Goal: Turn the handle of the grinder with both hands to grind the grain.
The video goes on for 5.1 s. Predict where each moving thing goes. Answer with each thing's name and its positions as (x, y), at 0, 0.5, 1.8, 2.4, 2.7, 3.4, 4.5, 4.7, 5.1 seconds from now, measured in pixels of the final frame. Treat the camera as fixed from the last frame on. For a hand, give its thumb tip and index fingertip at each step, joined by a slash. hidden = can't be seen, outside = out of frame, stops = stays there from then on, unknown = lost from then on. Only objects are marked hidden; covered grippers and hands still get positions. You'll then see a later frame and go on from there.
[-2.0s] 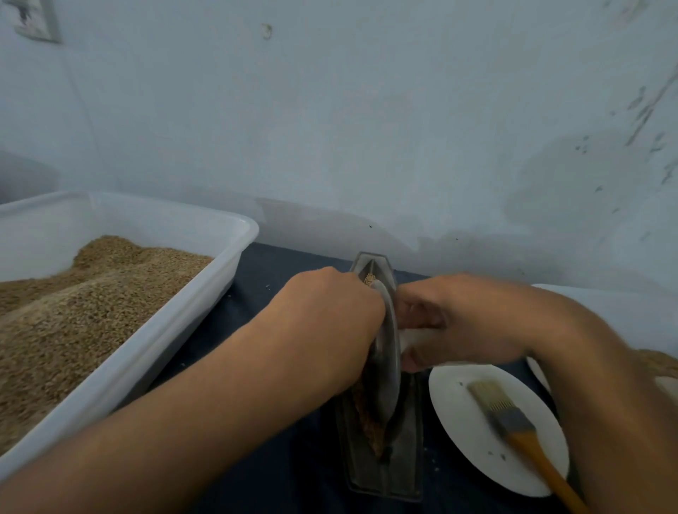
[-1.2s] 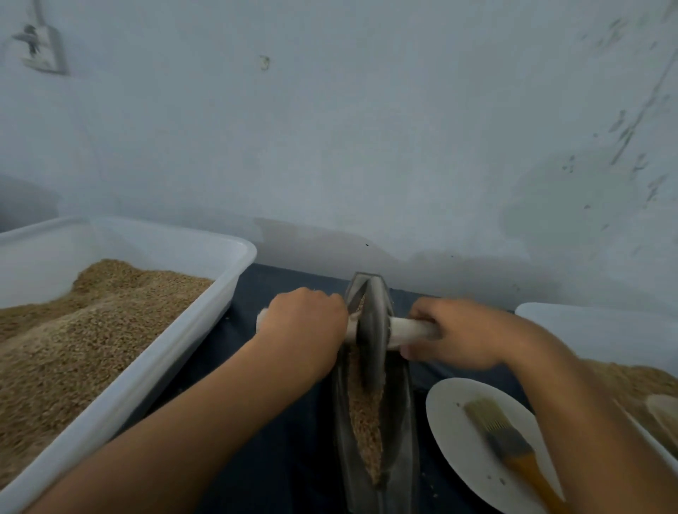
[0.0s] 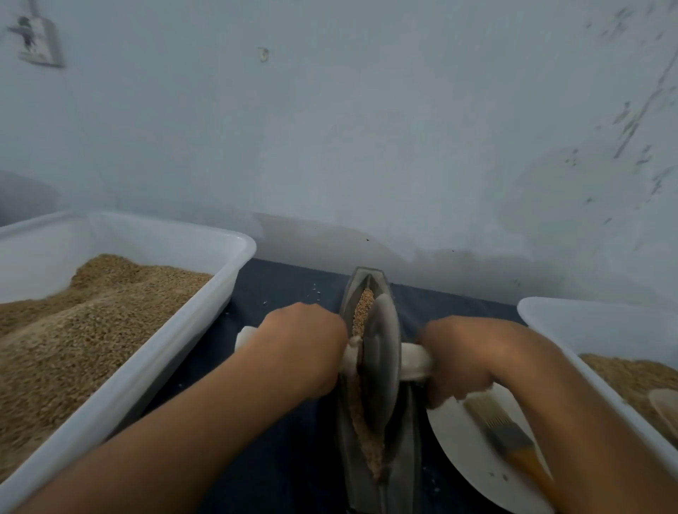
metal grinding wheel with white handles: (382, 359) (375, 322) (373, 314) (385, 363) (375, 330) (385, 362) (383, 360) (381, 355) (374, 319)
left hand: (308, 369)/(315, 355) (323, 320)/(331, 306) (328, 315)/(336, 301) (319, 370)/(324, 354) (321, 325)/(329, 313) (315, 372)/(319, 356) (304, 371)/(313, 356) (312, 359)/(315, 346) (323, 313)/(331, 296)
right hand: (429, 402)/(433, 386) (413, 336)/(412, 317) (405, 316)/(409, 304) (427, 408)/(427, 392) (417, 354)/(412, 340) (430, 409)/(425, 391) (428, 403)/(423, 388) (425, 394)/(420, 379) (410, 326)/(411, 309)

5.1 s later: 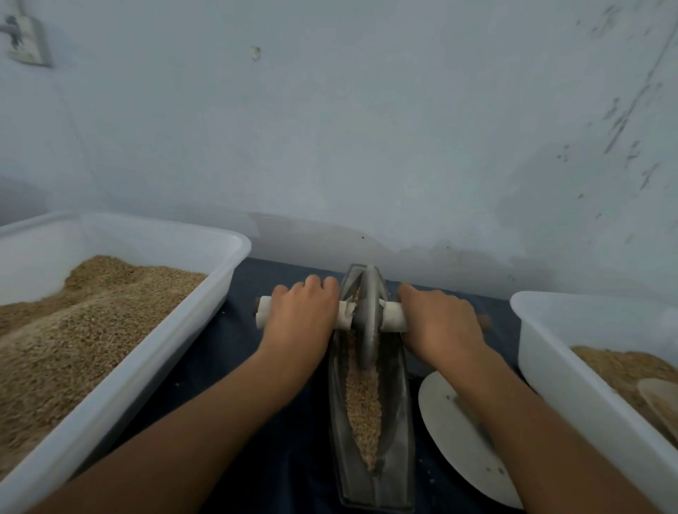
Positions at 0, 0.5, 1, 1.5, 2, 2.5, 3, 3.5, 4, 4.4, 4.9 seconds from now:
metal grinding wheel with white handles: (370, 316) (374, 344) (371, 319) (373, 347) (372, 336) (369, 299) (375, 316) (387, 371) (373, 346) (377, 305) (376, 320)
left hand: (319, 311)/(326, 293) (307, 356)/(314, 343) (318, 310)/(326, 295) (309, 349)/(313, 339) (313, 329)/(327, 306) (321, 288)/(331, 276) (323, 308)/(336, 283) (320, 380)/(330, 333) (318, 350)/(321, 328) (322, 308)/(347, 252) (314, 319)/(315, 298)
right hand: (405, 322)/(406, 305) (421, 380)/(415, 365) (409, 327)/(403, 312) (418, 388)/(424, 373) (415, 368)/(412, 348) (406, 307)/(403, 290) (409, 341)/(402, 322) (423, 414)/(403, 373) (415, 374)/(415, 346) (410, 320)/(413, 297) (419, 341)/(425, 324)

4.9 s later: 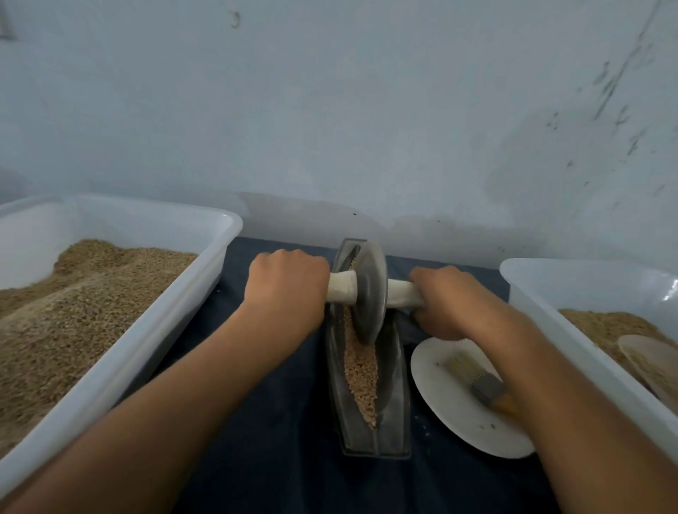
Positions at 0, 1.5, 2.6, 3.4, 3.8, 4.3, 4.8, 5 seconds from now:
metal grinding wheel with white handles: (370, 291) (370, 285) (366, 278) (366, 315) (372, 267) (368, 307) (376, 339) (386, 342)
left hand: (310, 293)/(310, 273) (314, 290)/(314, 265) (313, 288)/(322, 256) (308, 324)/(312, 294) (323, 265)/(329, 252) (312, 303)/(314, 282) (317, 338)/(316, 305) (324, 332)/(322, 302)
right hand: (412, 310)/(417, 294) (419, 304)/(420, 296) (402, 297)/(416, 269) (424, 330)/(421, 312) (418, 273)/(421, 271) (432, 321)/(437, 317) (443, 362)/(458, 338) (446, 369)/(459, 348)

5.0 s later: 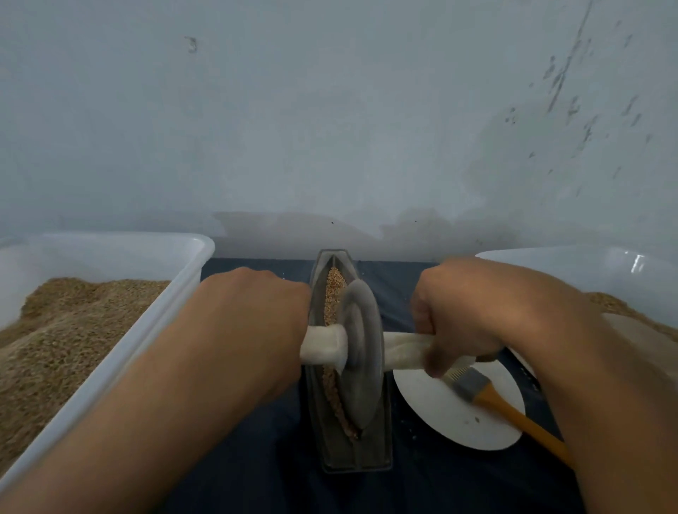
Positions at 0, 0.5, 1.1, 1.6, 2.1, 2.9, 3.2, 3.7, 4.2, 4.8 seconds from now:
metal grinding wheel with white handles: (361, 350) (356, 329) (347, 279) (338, 277) (336, 281) (338, 339) (343, 337) (335, 278) (336, 333) (342, 296)
left hand: (299, 347)/(293, 318) (301, 328)/(292, 313) (314, 286)/(301, 233) (308, 285)/(299, 264) (296, 290)/(293, 274) (281, 357)/(290, 315) (293, 355)/(291, 314) (298, 284)/(301, 269) (283, 333)/(286, 308) (293, 305)/(295, 288)
right hand: (423, 369)/(435, 346) (409, 347)/(397, 321) (393, 276)/(390, 264) (387, 284)/(383, 261) (390, 282)/(396, 262) (404, 347)/(406, 322) (411, 347)/(406, 317) (382, 277)/(374, 251) (383, 330)/(385, 306) (383, 282)/(381, 285)

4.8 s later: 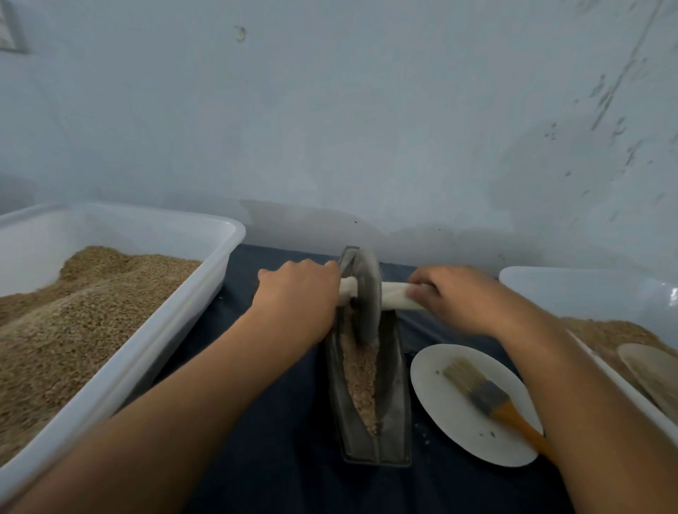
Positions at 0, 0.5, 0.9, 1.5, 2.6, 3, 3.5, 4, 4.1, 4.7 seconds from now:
metal grinding wheel with white handles: (367, 295) (368, 304) (379, 335) (362, 282) (366, 290) (366, 298) (375, 341) (364, 280) (363, 280) (382, 342)
left hand: (318, 297)/(323, 281) (322, 319)/(326, 286) (330, 340)/(340, 299) (322, 296)/(330, 271) (326, 284)/(328, 280) (329, 296)/(341, 271) (344, 314)/(339, 299) (331, 288)/(342, 261) (333, 287)/(345, 261) (358, 327)/(354, 295)
right hand: (409, 285)/(406, 289) (423, 318)/(422, 311) (435, 367)/(431, 330) (406, 283)/(397, 273) (401, 295)/(402, 292) (403, 310)/(407, 300) (418, 369)/(432, 331) (398, 281)/(398, 274) (398, 284)/(398, 275) (420, 377)/(423, 330)

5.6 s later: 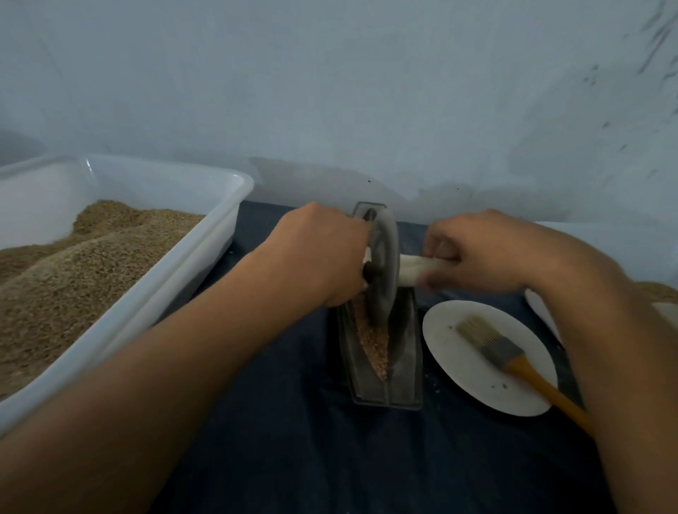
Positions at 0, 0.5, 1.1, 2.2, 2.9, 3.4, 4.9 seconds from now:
metal grinding wheel with white handles: (382, 268) (385, 277) (376, 241) (383, 237) (386, 285) (376, 237) (385, 241)
left hand: (360, 258)/(351, 247) (364, 265)/(351, 255) (353, 237)/(347, 236) (365, 222)/(359, 227) (359, 266)/(345, 259) (350, 229)/(348, 223) (342, 247)/(353, 222)
right hand: (415, 284)/(425, 260) (418, 300)/(430, 270) (407, 241)/(410, 234) (411, 239)/(410, 238) (419, 313)/(440, 282) (407, 233)/(417, 238) (416, 245)/(417, 242)

